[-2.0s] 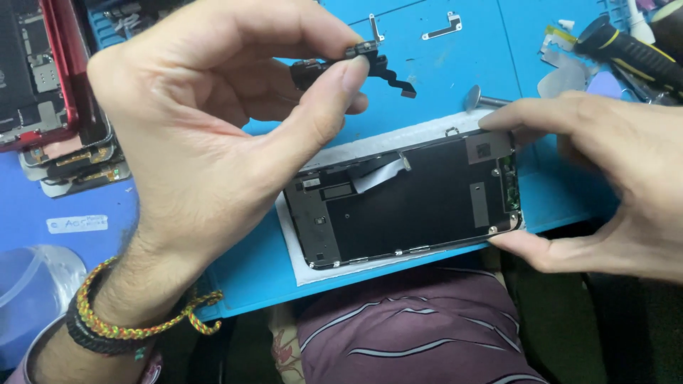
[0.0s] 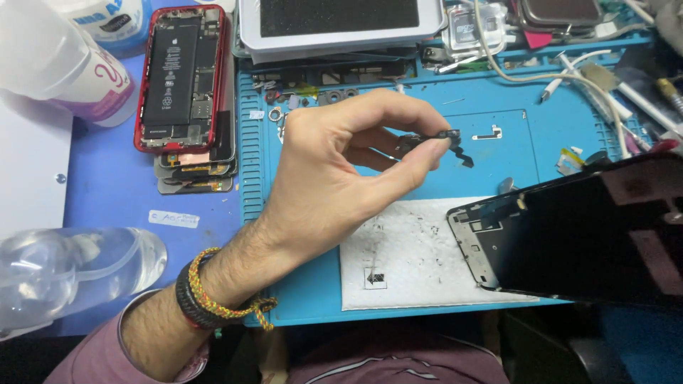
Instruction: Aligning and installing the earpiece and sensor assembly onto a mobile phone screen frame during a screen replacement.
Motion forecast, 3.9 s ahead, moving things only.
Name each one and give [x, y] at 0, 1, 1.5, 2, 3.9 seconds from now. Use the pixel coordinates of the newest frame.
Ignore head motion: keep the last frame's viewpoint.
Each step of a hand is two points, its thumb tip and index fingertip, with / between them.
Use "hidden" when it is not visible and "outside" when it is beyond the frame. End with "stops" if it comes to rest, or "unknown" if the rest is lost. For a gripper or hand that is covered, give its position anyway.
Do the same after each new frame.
black phone screen panel: hidden hidden hidden [574, 234] [437, 255]
earpiece and sensor flex assembly: [435, 141] [448, 139] [446, 138] [446, 145] [387, 66]
left hand: [442, 145]/[442, 136] [454, 145]/[454, 131] [451, 143]/[451, 129] [450, 151]/[448, 142] [382, 79]/[385, 58]

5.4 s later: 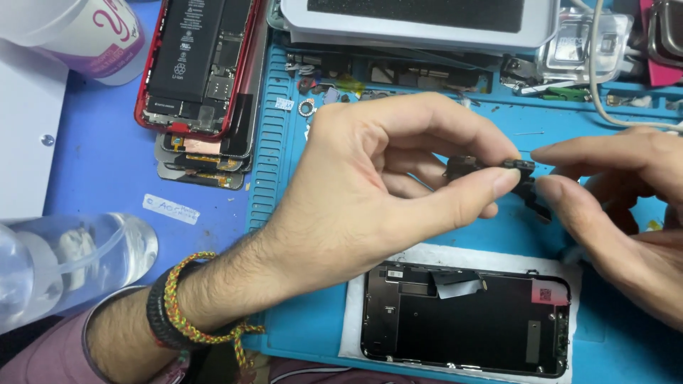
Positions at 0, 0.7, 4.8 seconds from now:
earpiece and sensor flex assembly: [504, 171] [498, 171] [437, 68]
left hand: [510, 185]/[508, 167] [505, 184]/[503, 173] [439, 78]/[439, 61]
right hand: [548, 190]/[544, 150] [560, 186]/[560, 155] unknown

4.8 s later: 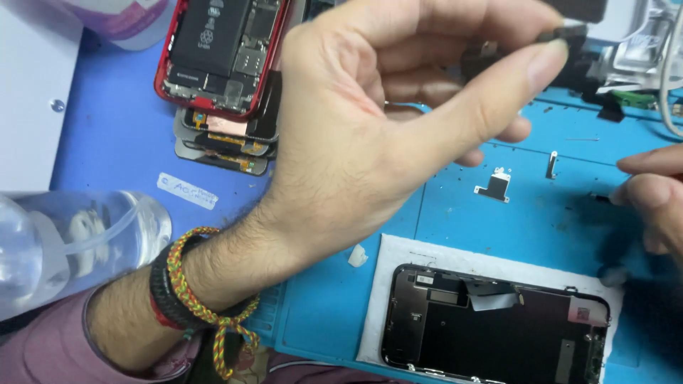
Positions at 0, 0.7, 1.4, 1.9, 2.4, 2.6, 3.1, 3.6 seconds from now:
earpiece and sensor flex assembly: [550, 51] [641, 149] [664, 196] [594, 189] [582, 220] [581, 220] [589, 231] [584, 200]
left hand: [554, 65]/[552, 44] [641, 178]/[625, 139] [648, 218]/[647, 186] [607, 207]/[597, 189] [566, 195]/[561, 177] [575, 210]/[572, 195] [597, 226]/[605, 221] [606, 210]/[604, 183]

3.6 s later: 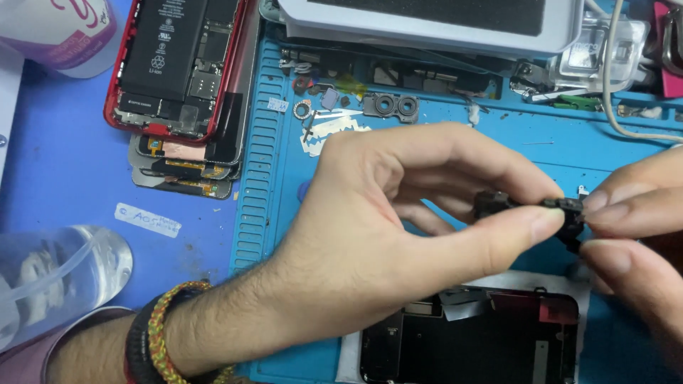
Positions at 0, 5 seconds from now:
earpiece and sensor flex assembly: [542, 207] [619, 244]
left hand: [552, 225]/[549, 197] [545, 376]/[554, 374]
right hand: [611, 244]/[603, 207] outside/[676, 280]

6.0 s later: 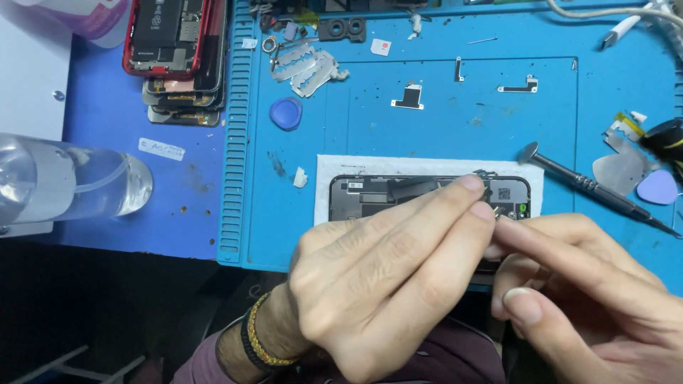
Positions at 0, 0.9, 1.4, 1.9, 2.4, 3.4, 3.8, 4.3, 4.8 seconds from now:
black phone screen panel: [411, 203] [411, 203] [411, 203] [411, 203] [411, 203] [439, 225] [430, 234] [419, 250] [440, 291]
earpiece and sensor flex assembly: [491, 205] [524, 218] [524, 228] [510, 231] [568, 275] [659, 306] [644, 293] [648, 288] [566, 288]
left hand: [474, 250]/[484, 210] [508, 268]/[524, 236] [508, 312]/[528, 291] [479, 369]/[531, 294] [501, 320]/[533, 330] [402, 283]/[379, 181] [386, 293]/[374, 219] [345, 276]/[365, 264] [406, 346]/[432, 367]
right hand: [513, 295]/[506, 219] [553, 285]/[535, 219] [556, 274]/[541, 266] [547, 292]/[540, 275] [595, 286]/[587, 271] [673, 292]/[657, 331] outside/[666, 337] [664, 303]/[658, 331] [585, 279]/[576, 270]

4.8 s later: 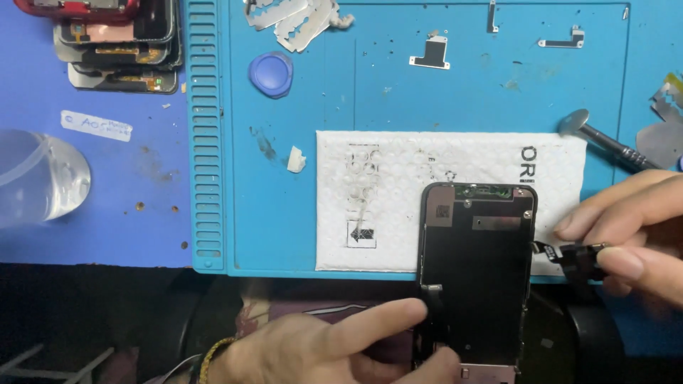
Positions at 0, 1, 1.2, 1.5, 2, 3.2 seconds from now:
black phone screen panel: [476, 288] [441, 260] [436, 260] [437, 258] [441, 265] [415, 245]
earpiece and sensor flex assembly: [578, 261] [524, 250] [507, 225] [494, 227] [475, 220] [510, 221]
left hand: [427, 347]/[458, 367] [438, 305]/[440, 285] [433, 295]/[434, 280] [429, 284]/[424, 272] [446, 305]/[441, 279] [409, 295]/[411, 270]
right hand: [601, 251]/[588, 242] [532, 245]/[535, 244] [525, 222]/[522, 202] [510, 220]/[509, 206] [509, 215]/[502, 207] [566, 218]/[552, 195]

